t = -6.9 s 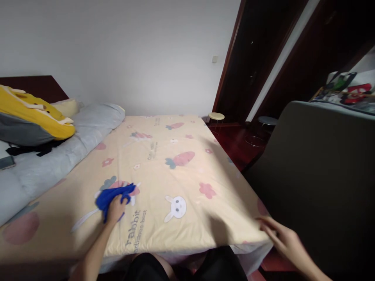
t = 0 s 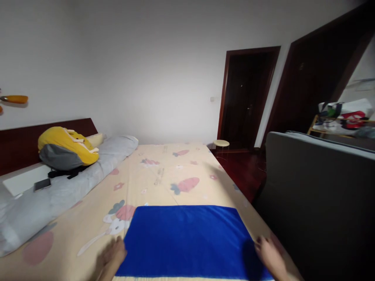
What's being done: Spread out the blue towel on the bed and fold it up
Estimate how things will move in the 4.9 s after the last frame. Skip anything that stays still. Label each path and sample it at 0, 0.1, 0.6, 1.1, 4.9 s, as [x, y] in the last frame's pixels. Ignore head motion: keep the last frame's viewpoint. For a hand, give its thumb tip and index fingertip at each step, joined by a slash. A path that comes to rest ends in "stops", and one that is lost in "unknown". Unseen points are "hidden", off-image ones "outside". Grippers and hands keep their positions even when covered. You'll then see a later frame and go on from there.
right hand: [254, 244]/[252, 244] [224, 236]/[222, 228] [216, 250]/[215, 235] [239, 252]/[239, 236] [202, 217]/[204, 207]

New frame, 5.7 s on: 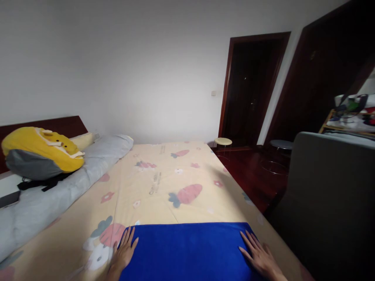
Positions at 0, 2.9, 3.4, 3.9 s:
blue towel: [189, 257] [189, 257] [194, 249] [205, 265]
left hand: [136, 239]/[133, 228] [182, 228]/[185, 220] [184, 221]/[187, 225] [169, 199]/[169, 198]

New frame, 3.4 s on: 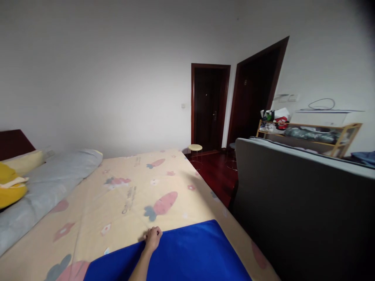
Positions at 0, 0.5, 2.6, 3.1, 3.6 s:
blue towel: [169, 259] [172, 267] [146, 196] [160, 271] [161, 280]
left hand: [160, 233]/[162, 237] [139, 212]/[140, 211] [101, 210]/[105, 209] outside outside

